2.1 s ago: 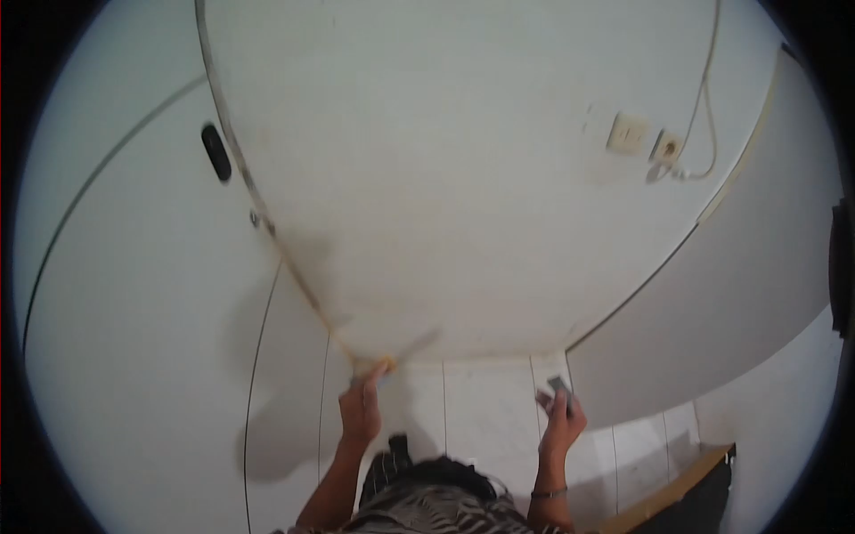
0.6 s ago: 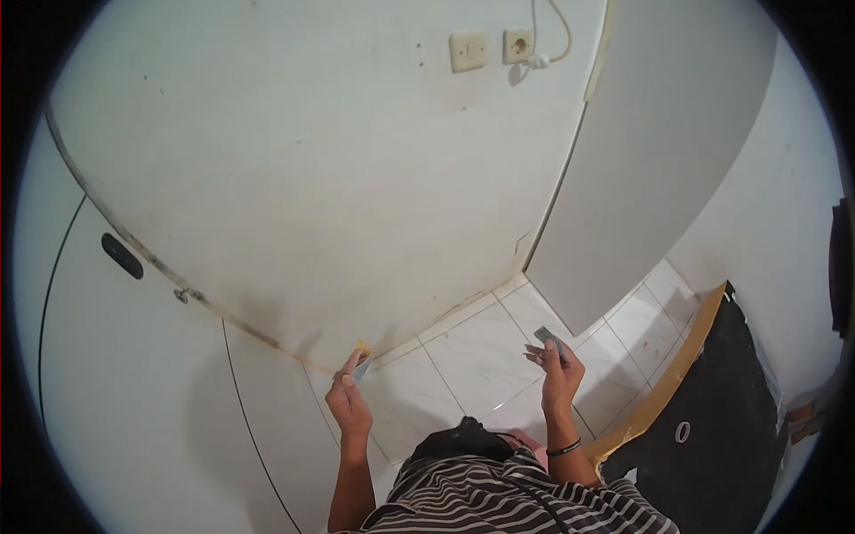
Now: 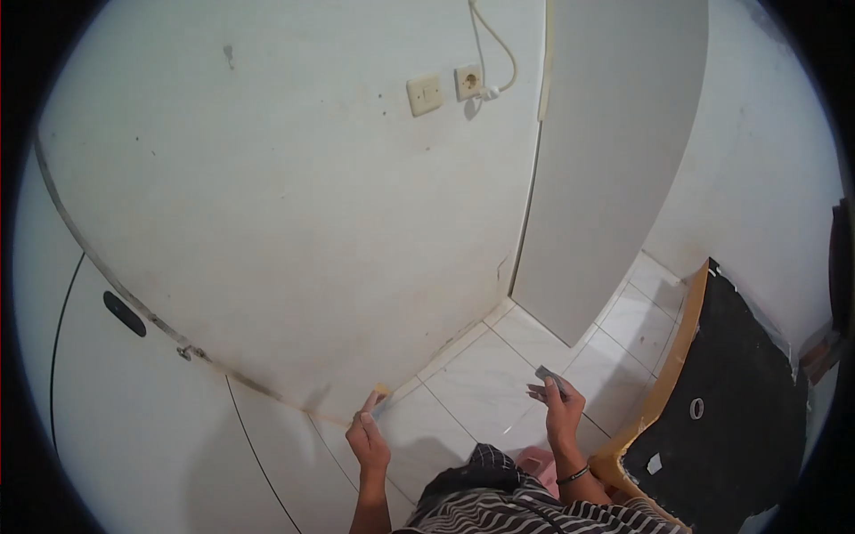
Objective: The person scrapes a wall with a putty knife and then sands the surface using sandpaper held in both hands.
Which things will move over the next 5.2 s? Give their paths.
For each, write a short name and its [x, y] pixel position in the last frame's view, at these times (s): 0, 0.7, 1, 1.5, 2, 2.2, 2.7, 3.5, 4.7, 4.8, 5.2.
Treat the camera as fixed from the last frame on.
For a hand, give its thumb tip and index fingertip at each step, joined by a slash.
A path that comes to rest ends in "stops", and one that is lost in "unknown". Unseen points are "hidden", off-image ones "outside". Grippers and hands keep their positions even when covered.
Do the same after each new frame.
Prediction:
yellow-backed sandpaper: [381, 398] [368, 405] [376, 403] [385, 386] [433, 287] [435, 286] [420, 317] [420, 305] [158, 272] [151, 266] [160, 282]
folded gray sandpaper: [549, 379] [536, 376] [544, 376] [546, 356] [569, 270] [558, 260] [518, 250] [511, 240] [280, 166] [241, 167] [243, 170]
left hand: [364, 412]/[372, 395] [349, 420]/[359, 402] [361, 414]/[369, 397] [373, 397]/[379, 383] [444, 293]/[431, 279] [449, 292]/[438, 280] [428, 315]/[418, 309] [428, 302]/[417, 296] [182, 269]/[156, 260] [172, 261]/[145, 253] [177, 277]/[151, 274]
right hand: [549, 378]/[543, 373] [535, 376]/[528, 370] [543, 376]/[536, 370] [545, 355]/[538, 354] [572, 268]/[563, 270] [559, 258]/[551, 260] [523, 251]/[513, 251] [516, 242]/[507, 240] [297, 177]/[274, 167] [259, 176]/[236, 171] [255, 178]/[236, 173]

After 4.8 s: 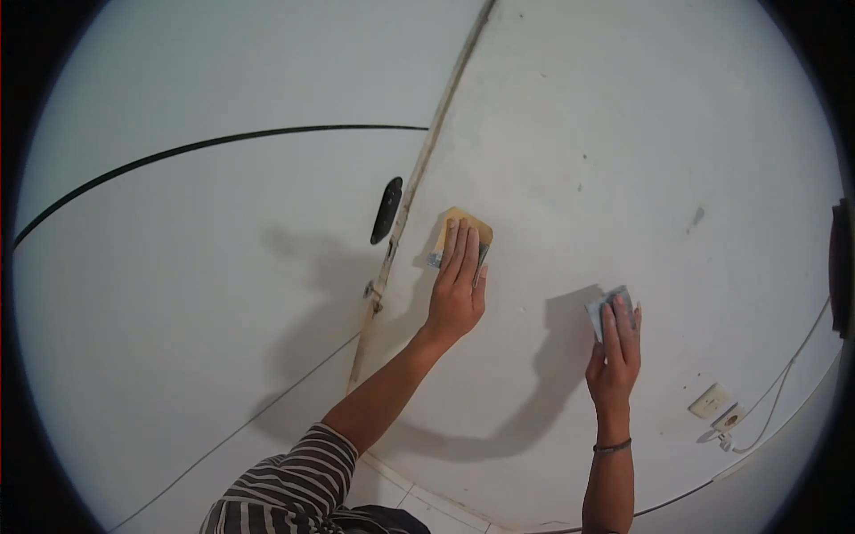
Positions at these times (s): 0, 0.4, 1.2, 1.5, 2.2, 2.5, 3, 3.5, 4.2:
yellow-backed sandpaper: [462, 240] [440, 247] [449, 282] [454, 221] [459, 271] [508, 186] [510, 166] [551, 194] [515, 106]
folded gray sandpaper: [611, 311] [597, 301] stops
left hand: [479, 266]/[474, 228] [454, 266]/[445, 232] [444, 296]/[455, 267] [464, 243]/[462, 208] [458, 285]/[472, 258] [507, 211]/[524, 180] [501, 193]/[530, 160] [548, 216]/[569, 182] [523, 131]/[530, 90]
right hand: [608, 335]/[606, 309] [594, 318]/[591, 295] stops

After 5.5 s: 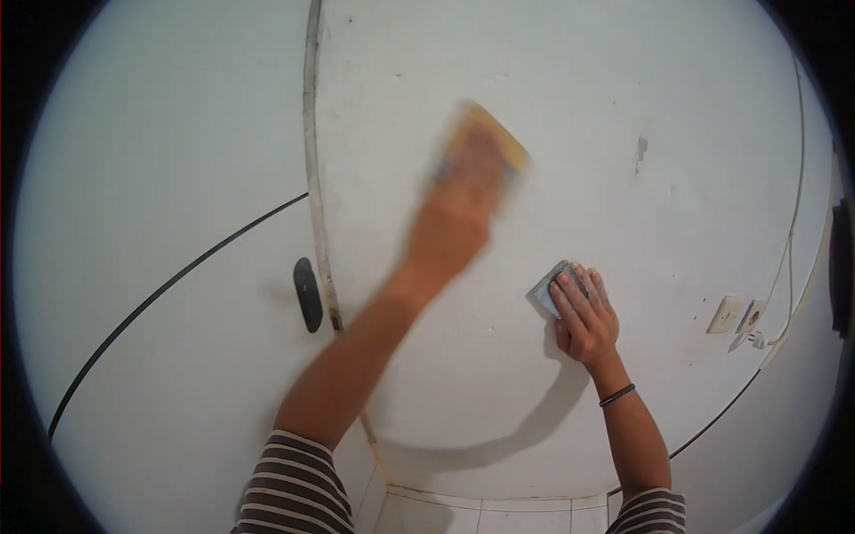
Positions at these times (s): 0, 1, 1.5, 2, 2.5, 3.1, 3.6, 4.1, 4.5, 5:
yellow-backed sandpaper: [482, 152] [471, 222] [433, 232] [427, 329] [424, 329] [423, 329] [428, 297] [668, 191] [651, 186] [646, 174]
folded gray sandpaper: [556, 288] [559, 289] [558, 290] [624, 245] [647, 152] [597, 186] [663, 199] [724, 203] stops
left hand: [474, 196]/[493, 144] [470, 241]/[484, 208] [424, 260]/[438, 216] [429, 348]/[433, 318] [431, 346]/[430, 316] [433, 345]/[432, 317] [450, 312]/[441, 279] [648, 212]/[683, 191] [626, 218]/[668, 186] [619, 205]/[670, 175]
right hand: [566, 308]/[551, 286] [566, 306]/[552, 282] [565, 310]/[552, 285] [633, 267]/[624, 237] [659, 185]/[651, 143] [620, 219]/[593, 188] [677, 225]/[668, 196] [718, 227]/[727, 197] [715, 227]/[725, 199] [713, 228]/[724, 203]

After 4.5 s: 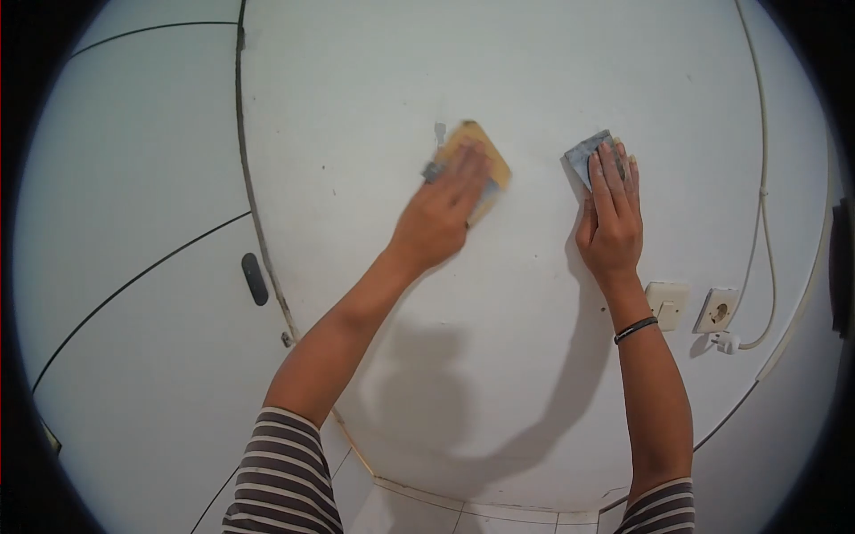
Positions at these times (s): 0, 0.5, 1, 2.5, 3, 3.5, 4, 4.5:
yellow-backed sandpaper: [469, 164] [458, 154] [438, 138] [456, 184] [462, 200] [424, 151] [439, 222] [427, 273]
folded gray sandpaper: [592, 160] [590, 165] [589, 166] [586, 167] [584, 168] [584, 167] [552, 103] [468, 88]
left hand: [450, 201]/[487, 158] [439, 190]/[485, 147] [416, 168]/[451, 127] [427, 210]/[464, 172] [431, 227]/[473, 192] [401, 184]/[429, 138] [415, 239]/[441, 211] [406, 279]/[429, 265]
right hand: [597, 194]/[590, 155] [592, 195]/[591, 161] [592, 197]/[590, 162] [591, 200]/[587, 164] [591, 204]/[585, 163] [589, 200]/[583, 160] [562, 132]/[550, 91] [496, 111]/[467, 78]

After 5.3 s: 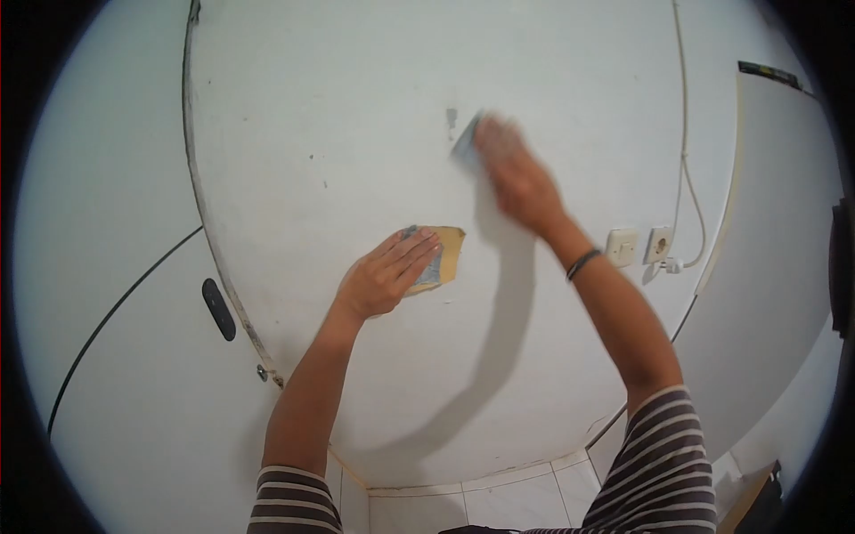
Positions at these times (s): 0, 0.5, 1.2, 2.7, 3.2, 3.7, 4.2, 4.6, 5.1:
yellow-backed sandpaper: [430, 256] [433, 443] [531, 459] [618, 384] [594, 413] [619, 413] [650, 346] [662, 294] [678, 170]
folded gray sandpaper: [477, 143] [567, 442] [558, 448] [687, 396] [680, 346] [697, 252] [683, 245] [675, 251] [693, 223]
left hand: [406, 267]/[434, 247] [425, 456]/[434, 442] [520, 472]/[526, 458] [617, 391]/[620, 381] [600, 415]/[589, 413] [626, 419]/[613, 413] [659, 360]/[648, 343] [664, 316]/[662, 288] [670, 185]/[683, 163]
right hand: [499, 168]/[480, 131] [571, 451]/[565, 439] [566, 461]/[557, 444] [692, 397]/[681, 398] [683, 354]/[679, 344] [690, 262]/[696, 247] [683, 257]/[687, 242] [677, 259]/[679, 244] [692, 237]/[699, 221]

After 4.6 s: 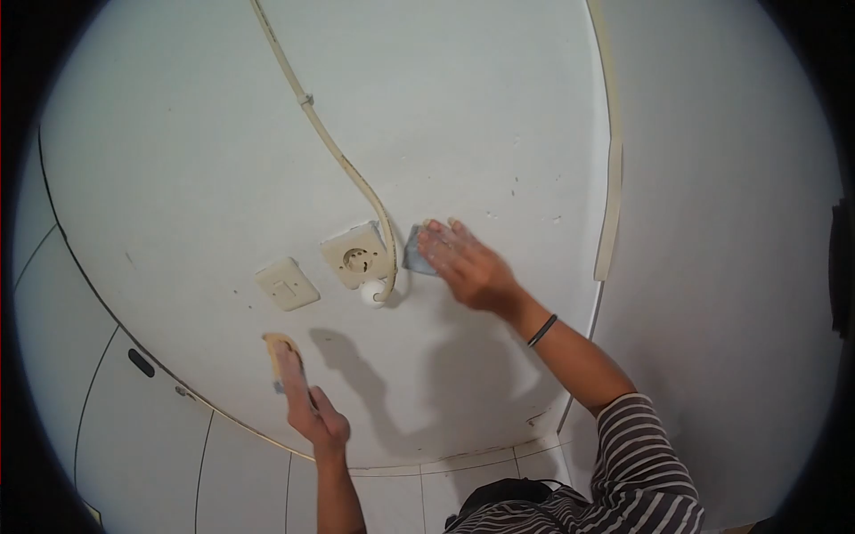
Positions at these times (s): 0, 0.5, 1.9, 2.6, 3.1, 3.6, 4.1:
yellow-backed sandpaper: [283, 362] [213, 191] [252, 170] [252, 169] [233, 196] [169, 259] [161, 282]
folded gray sandpaper: [426, 250] [467, 179] [420, 170] [410, 109] [468, 200] [390, 249] [266, 203]
left hand: [307, 387]/[287, 351] [229, 212]/[230, 163] [268, 191]/[268, 150] [268, 196]/[267, 152] [241, 232]/[244, 185] [179, 285]/[171, 252] [173, 298]/[161, 277]
right hand: [448, 259]/[428, 236] [482, 204]/[475, 171] [452, 183]/[424, 157] [444, 129]/[420, 98] [494, 219]/[468, 191] [415, 285]/[361, 256] [277, 220]/[253, 200]

